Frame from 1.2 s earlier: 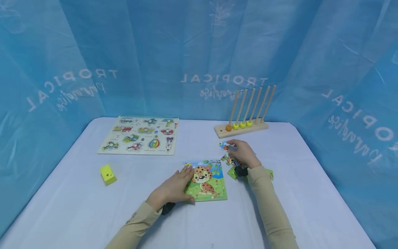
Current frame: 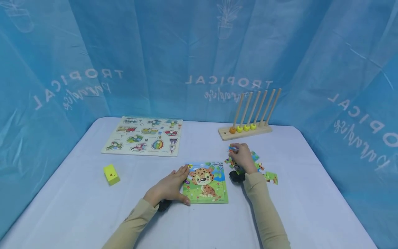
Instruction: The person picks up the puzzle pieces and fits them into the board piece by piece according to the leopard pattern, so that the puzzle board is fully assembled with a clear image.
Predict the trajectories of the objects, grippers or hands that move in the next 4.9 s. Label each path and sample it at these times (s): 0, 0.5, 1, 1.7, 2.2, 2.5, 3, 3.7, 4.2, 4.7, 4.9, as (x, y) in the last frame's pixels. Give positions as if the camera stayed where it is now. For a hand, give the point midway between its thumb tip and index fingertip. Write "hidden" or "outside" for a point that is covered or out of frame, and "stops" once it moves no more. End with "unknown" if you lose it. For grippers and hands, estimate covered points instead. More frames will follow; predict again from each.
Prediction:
puzzle piece with sun and sky: (233, 149) (225, 151) (195, 170) stops
right hand: (226, 149) (221, 147) (195, 166) (205, 152) (248, 150) (247, 152) (244, 156) (242, 162) (241, 160) (228, 164) (227, 162)

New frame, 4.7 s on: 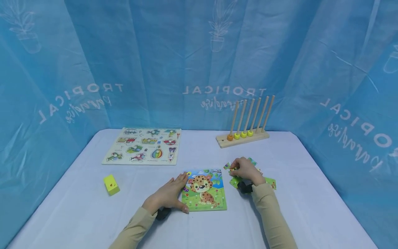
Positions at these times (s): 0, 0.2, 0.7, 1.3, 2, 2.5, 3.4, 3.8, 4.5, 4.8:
puzzle piece with grass and leopard cheek: (228, 167) (228, 167) (223, 172) (192, 186) (191, 186) stops
puzzle piece with sky and tree: (252, 162) (252, 162) (252, 162) (252, 162) (252, 162) (250, 162) (219, 166) (213, 172) stops
right hand: (226, 170) (225, 168) (223, 169) (190, 184) (193, 183) (242, 162) (214, 165) (207, 171) (208, 172) (213, 169)

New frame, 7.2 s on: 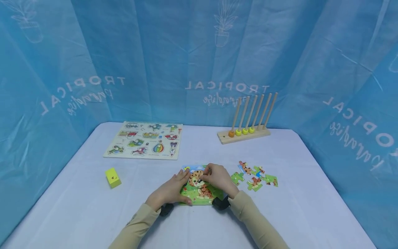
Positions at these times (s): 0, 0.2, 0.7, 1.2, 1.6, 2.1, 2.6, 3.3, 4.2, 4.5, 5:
puzzle piece with spotted leopard forehead: (246, 168) (246, 168) (246, 167) (247, 166) (253, 165) (193, 165) (199, 170) (202, 171) stops
right hand: (198, 177) (197, 179) (223, 164) (239, 165) (245, 163) (195, 160) (196, 164) (200, 168) (210, 161) (230, 167) (229, 170)

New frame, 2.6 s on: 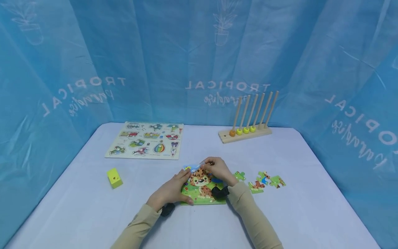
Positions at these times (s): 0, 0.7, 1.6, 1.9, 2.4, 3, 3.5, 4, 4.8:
green grass corner puzzle piece: (240, 176) (240, 176) (240, 176) (240, 176) (236, 173) (230, 166) (195, 192) (190, 192) (191, 195)
right hand: (197, 164) (201, 168) (211, 160) (231, 167) (230, 170) (224, 163) (191, 185) (185, 188) (227, 166)

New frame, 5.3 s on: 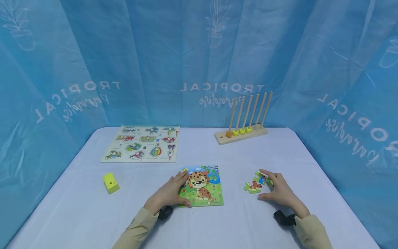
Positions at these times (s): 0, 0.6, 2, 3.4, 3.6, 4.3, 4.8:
puzzle piece with blue pond: (261, 178) (233, 164) (230, 163) (222, 157) (212, 166) (214, 182) (213, 183)
puzzle piece with leopard paws: (253, 186) (239, 165) hidden hidden hidden hidden hidden
green puzzle piece with leopard tail: (271, 183) (235, 166) hidden hidden hidden (237, 168) hidden
right hand: (252, 181) (229, 168) (219, 161) (218, 155) (213, 162) (208, 179) (216, 165)

